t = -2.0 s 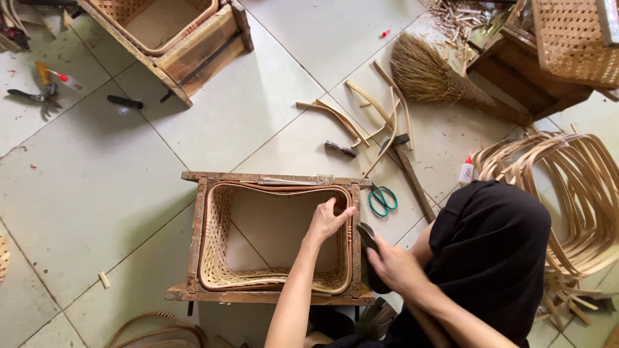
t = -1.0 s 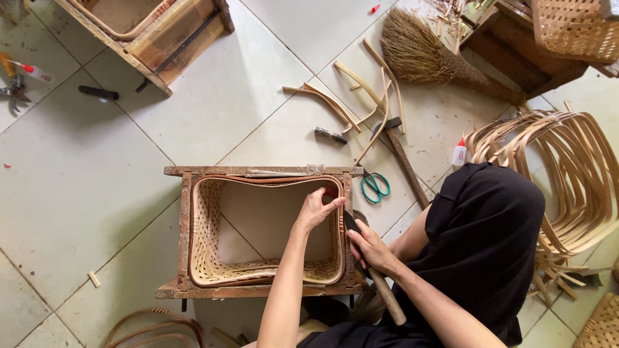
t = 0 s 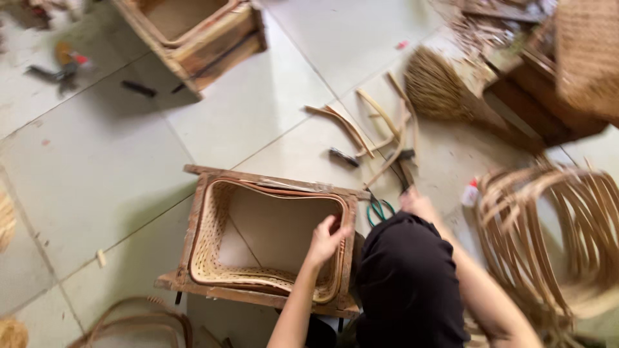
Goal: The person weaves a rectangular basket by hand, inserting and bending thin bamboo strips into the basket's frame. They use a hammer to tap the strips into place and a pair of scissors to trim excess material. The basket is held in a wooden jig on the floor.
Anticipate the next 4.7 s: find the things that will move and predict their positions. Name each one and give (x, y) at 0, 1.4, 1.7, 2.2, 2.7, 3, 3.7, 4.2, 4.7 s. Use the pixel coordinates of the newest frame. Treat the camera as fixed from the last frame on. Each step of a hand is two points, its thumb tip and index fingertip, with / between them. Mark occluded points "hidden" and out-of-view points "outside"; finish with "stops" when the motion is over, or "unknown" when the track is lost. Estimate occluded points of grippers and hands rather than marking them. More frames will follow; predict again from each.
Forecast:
wooden-handled knife: (407, 189) hidden hidden (380, 199) stops
long bamboo strip: (400, 145) (304, 210) (308, 212) (279, 211) (275, 209) (281, 191) (279, 194) stops
left hand: (348, 227)/(334, 214) (327, 210)/(330, 207) (330, 210)/(334, 209) (299, 208)/(297, 204) (303, 212)/(308, 213) (302, 198)/(304, 198) (277, 198)/(263, 201) (267, 188)/(264, 190) (267, 189)/(265, 190)
right hand: (401, 193)/(405, 188) (209, 180)/(224, 176) (216, 185)/(228, 180) (226, 192)/(225, 185) (227, 197)/(227, 193) (228, 182)/(216, 172) (291, 204)/(279, 171) (294, 193)/(277, 172) (294, 194)/(277, 174)

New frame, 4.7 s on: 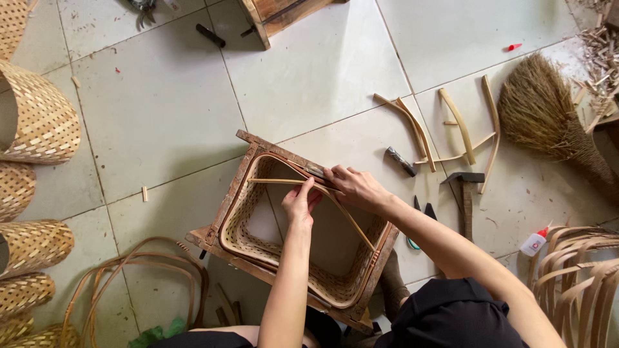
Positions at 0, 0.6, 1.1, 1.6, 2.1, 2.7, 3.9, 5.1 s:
wooden jig frame: (301, 232) (301, 232) (301, 232) (301, 232) (301, 232) (301, 232) (301, 232) (293, 181)
rectangular woven basket with loose rim: (302, 231) (302, 231) (302, 231) (302, 231) (302, 231) (302, 231) (302, 231) (294, 178)
long bamboo strip: (321, 189) (320, 189) (332, 200) (298, 158) stops
long thin bamboo strip: (496, 130) (496, 130) (496, 130) (498, 132) (501, 46) (314, 228) (289, 224) (309, 177)
left hand: (311, 180)/(309, 180) (308, 182)/(305, 178) (310, 197)/(318, 195) (362, 284)/(360, 269) (359, 244)/(358, 229) (359, 251)/(355, 235) (338, 230)/(335, 220) (289, 324)/(309, 310)
right hand: (338, 194)/(327, 168) (350, 223)/(350, 211) (364, 213)/(358, 210) (489, 168)/(493, 171) (595, 46)/(562, 33) (258, 195)/(270, 191) (255, 195)/(256, 189) (378, 228)/(347, 206)

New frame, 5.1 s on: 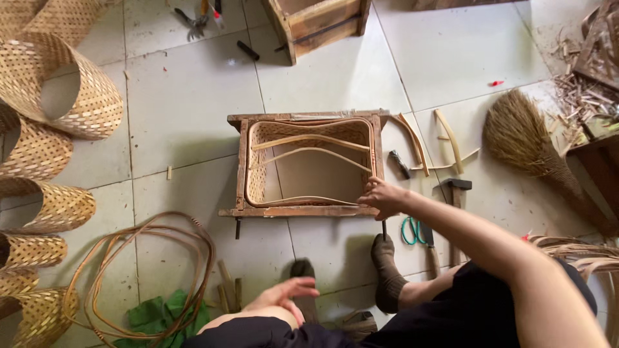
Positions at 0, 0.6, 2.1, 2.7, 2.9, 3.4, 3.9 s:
wooden-handled knife: (429, 244) (431, 244) (411, 243) (416, 221) (414, 226) (410, 240) (420, 248)
wooden jig frame: (309, 166) (313, 160) (331, 150) stops
rectangular woven basket with loose rim: (309, 164) (314, 156) (331, 150) stops
left hand: (292, 292)/(309, 286) (308, 229)/(320, 200) (347, 235)/(343, 210) (344, 240)/(343, 212) (344, 240)/(342, 212) (344, 239)/(343, 211) (343, 255)/(342, 226)
right hand: (377, 222)/(350, 201) (418, 210)/(423, 203) (372, 240)/(362, 213) (367, 227)/(359, 216) (365, 230)/(359, 215) (370, 239)/(363, 210) (374, 249)/(364, 225)

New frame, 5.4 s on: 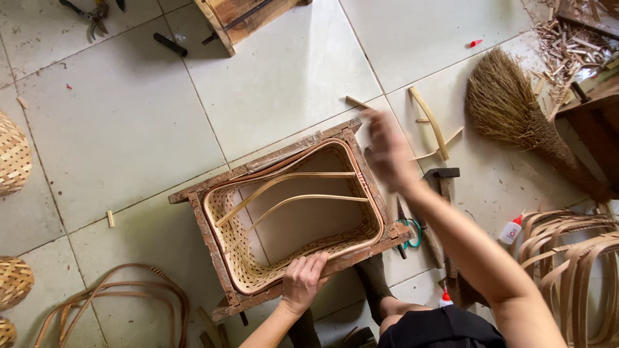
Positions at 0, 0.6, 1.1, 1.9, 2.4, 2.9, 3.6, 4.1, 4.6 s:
short bent bamboo strip: (392, 164) (344, 209) (345, 205) (344, 207) (338, 191) stops
short pale bamboo strip: (437, 151) (437, 151) (437, 151) (437, 151) (437, 151) (424, 151) (318, 210) stops
left hand: (329, 275)/(324, 250) (334, 274)/(324, 252) (294, 168)/(291, 155) (293, 161)/(290, 157) (309, 221)/(303, 210) (320, 279)/(310, 257) (323, 276)/(309, 261) (286, 169)/(282, 157) (283, 163)/(279, 161)
right hand: (384, 123)/(370, 124) (324, 152)/(323, 157) (321, 155)/(324, 157) (317, 161)/(319, 161) (345, 146)/(342, 147) (395, 135)/(395, 137) (305, 158)/(302, 162) (300, 167)/(303, 163) (302, 167)/(303, 167)

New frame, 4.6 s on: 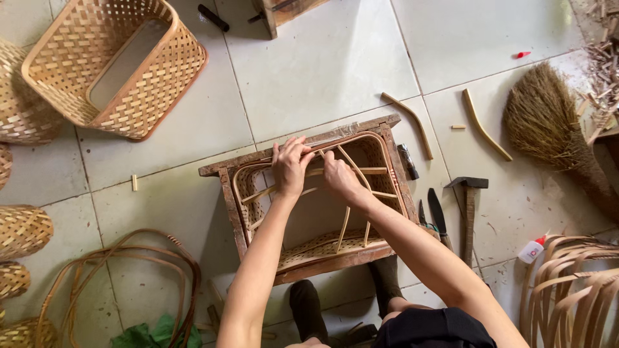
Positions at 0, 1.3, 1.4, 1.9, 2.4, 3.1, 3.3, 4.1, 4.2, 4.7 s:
dark curved bamboo strip: (415, 117) (384, 137) (332, 194) (326, 206) (326, 206) (327, 212) (325, 204) stops
wide yellowish bamboo strip: (481, 128) (481, 128) (481, 128) (481, 128) (481, 128) (481, 128) (481, 128) (454, 132) (378, 149) (293, 211)
left hand: (312, 153)/(308, 152) (296, 158)/(292, 154) (296, 156)/(292, 153) (294, 156)/(293, 151) (293, 156)/(292, 152) (290, 157)/(290, 154) (271, 168)/(271, 164) (275, 162)/(272, 158) (277, 161)/(273, 158) (278, 157)/(275, 154)
right hand: (330, 161)/(331, 161) (383, 111)/(374, 108) (331, 136)/(323, 136) (307, 160)/(312, 162) (306, 167)/(309, 164) (313, 170)/(310, 158) (418, 127)/(407, 116) (463, 87)/(446, 86) (366, 120)/(360, 118) (283, 159)/(284, 156)

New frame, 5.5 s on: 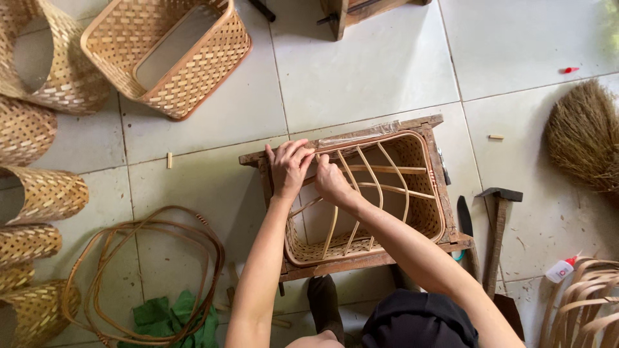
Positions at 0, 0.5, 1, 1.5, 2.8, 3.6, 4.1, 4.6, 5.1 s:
hammer: (496, 234) (496, 234) (520, 214) (334, 161) (379, 165) (460, 171) (489, 244) (462, 286) (400, 270)
left hand: (311, 155)/(309, 153) (278, 170)/(286, 161) (273, 180)/(248, 179) (274, 177)/(254, 182) (286, 157)/(299, 148) (287, 161)/(297, 153) (283, 184)/(273, 163) (289, 257)/(271, 240) (293, 251)/(272, 233)
right hand: (316, 171)/(321, 163) (437, 176)/(427, 164) (505, 197)/(517, 191) (341, 173)/(329, 148) (377, 174)/(371, 142) (456, 175)/(463, 145) (481, 249)/(487, 219) (466, 294)/(455, 268) (410, 282)/(387, 256)

